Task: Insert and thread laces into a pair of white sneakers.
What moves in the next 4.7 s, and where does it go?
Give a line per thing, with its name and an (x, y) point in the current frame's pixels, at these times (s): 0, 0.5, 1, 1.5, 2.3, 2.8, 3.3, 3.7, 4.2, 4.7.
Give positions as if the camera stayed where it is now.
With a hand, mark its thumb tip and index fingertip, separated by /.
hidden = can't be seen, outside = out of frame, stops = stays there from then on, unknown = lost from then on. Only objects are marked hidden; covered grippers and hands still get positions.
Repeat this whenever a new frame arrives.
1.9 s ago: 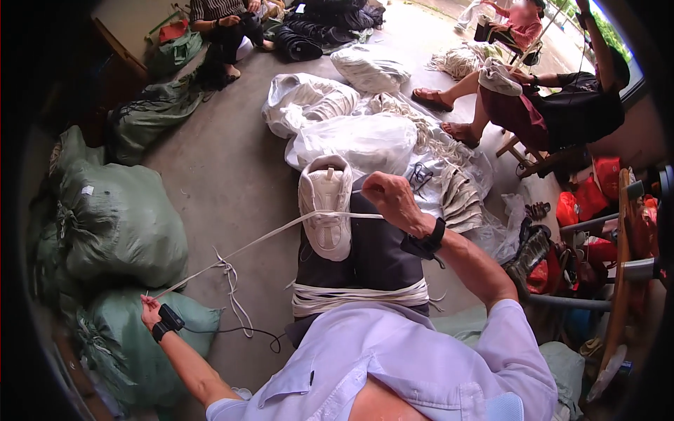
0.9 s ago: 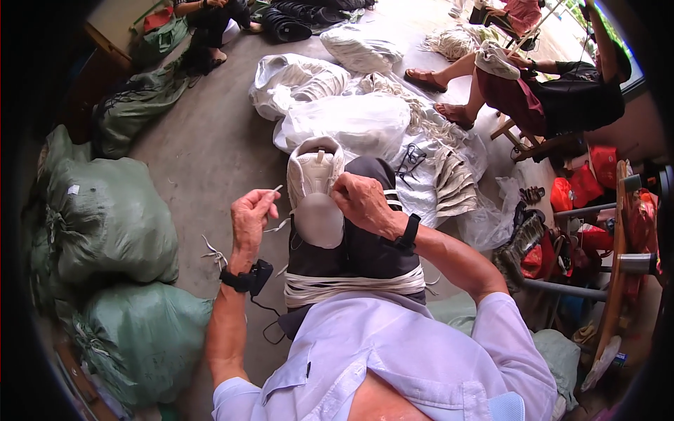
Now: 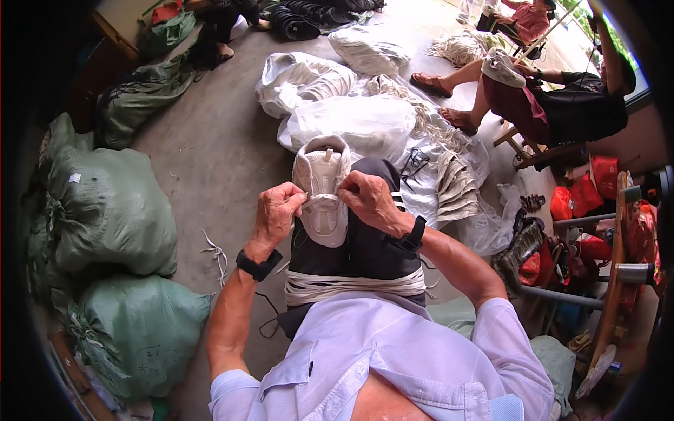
white shoelace: (321, 198) (321, 204) (327, 202) (329, 200) (314, 203) (340, 195) (338, 194) (338, 194) (344, 196) (337, 195)
left hand: (301, 195)/(302, 203) (306, 189)/(311, 181) (316, 188)/(311, 191) (325, 169)/(323, 170) (308, 157)/(309, 158) (318, 151)/(320, 153) (320, 154)/(319, 149) (317, 210)/(312, 200) (318, 217)/(315, 211) (300, 197)/(298, 191)
right hand: (343, 193)/(346, 190) (342, 197)/(338, 190) (341, 197)/(349, 194) (311, 141)/(313, 143) (327, 197)/(322, 188) (489, 139)/(492, 140) (531, 159)/(533, 163) (514, 164)/(517, 167) (499, 165)/(501, 167) (498, 165)/(501, 167)

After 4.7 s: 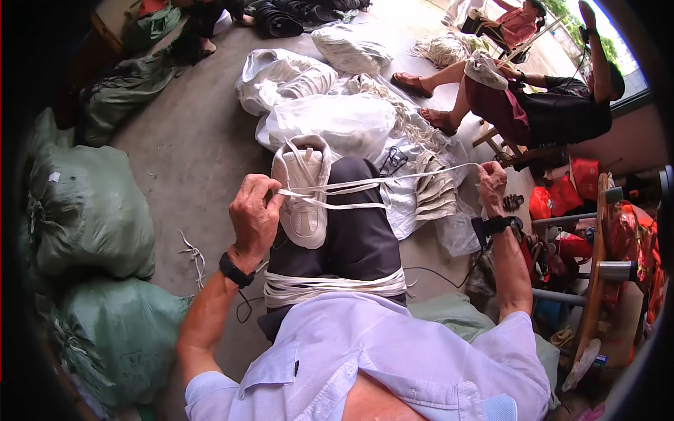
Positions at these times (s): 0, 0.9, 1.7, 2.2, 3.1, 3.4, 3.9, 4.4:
white shoelace: (316, 194) (317, 191) (302, 195) (300, 187) (292, 189) (306, 187) (307, 190) (315, 187)
left hand: (279, 196)/(277, 189) (287, 195)/(289, 183) (300, 167)/(301, 162) (198, 150)/(195, 147) (94, 202)/(90, 201) (198, 186)/(193, 176) (277, 197)/(271, 192) (271, 203)/(269, 200)
right hand: (479, 165)/(481, 167) (519, 172)/(522, 177) (319, 209)/(321, 200) (343, 197)/(346, 194) (352, 186)/(356, 185) (416, 172)/(418, 173) (471, 172)/(472, 178) (486, 169)/(483, 166)

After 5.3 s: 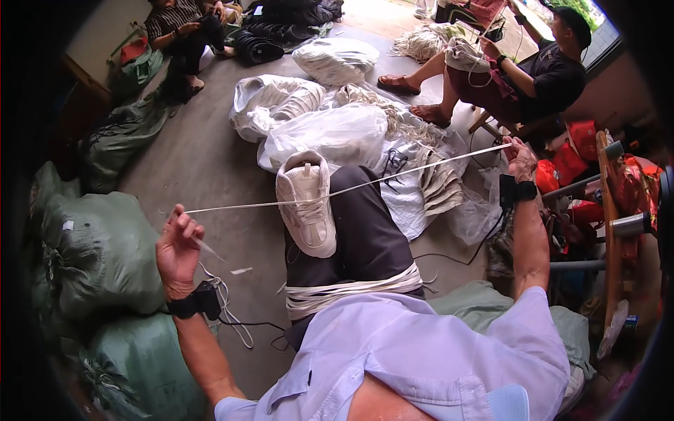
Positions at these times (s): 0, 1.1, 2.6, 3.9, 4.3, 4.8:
left hand: (171, 222)/(180, 205) (94, 285)/(96, 276) (283, 211)/(284, 216) (298, 189)/(293, 194) (295, 203)/(292, 201) (293, 172)/(291, 176)
right hand: (513, 139)/(514, 136) (389, 160)/(386, 158) (327, 202)/(328, 199) (310, 192)/(313, 192) (312, 198)/(317, 196) (323, 192)/(318, 192)

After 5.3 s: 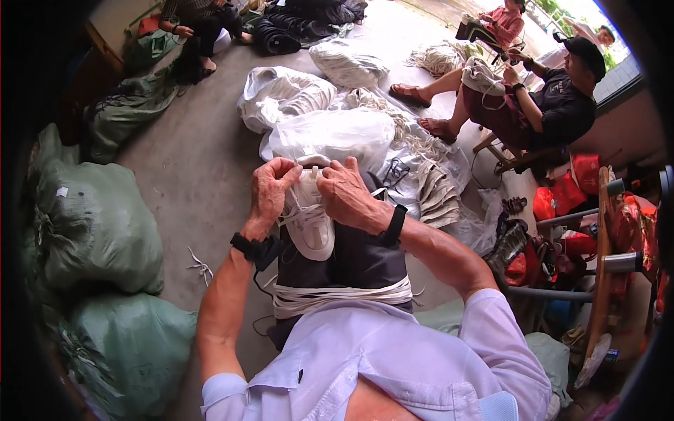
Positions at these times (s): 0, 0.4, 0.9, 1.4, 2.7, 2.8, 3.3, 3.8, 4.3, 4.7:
left hand: (300, 167)/(299, 170) (303, 168)/(302, 170) (297, 164)/(297, 167) (297, 165)/(297, 167) (305, 195)/(302, 187) (308, 201)/(308, 193) (297, 193)/(292, 194) (291, 198)/(291, 200) (298, 190)/(295, 190) (297, 191)/(295, 191)
right hand: (327, 197)/(323, 192) (325, 203)/(321, 199) (321, 200)/(315, 196) (319, 204)/(315, 194) (262, 157)/(269, 160) (267, 166)/(273, 166) (316, 181)/(322, 177) stops

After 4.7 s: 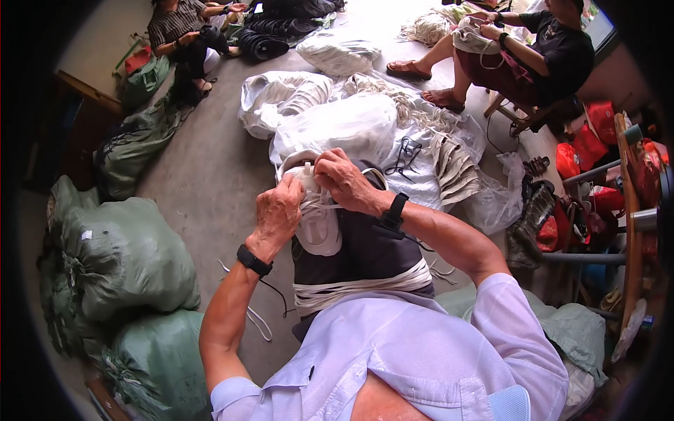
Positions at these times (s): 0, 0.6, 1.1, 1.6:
right hand: (318, 180)/(319, 177) (322, 191)/(321, 181) (318, 188)/(320, 184) (451, 128)/(457, 128)

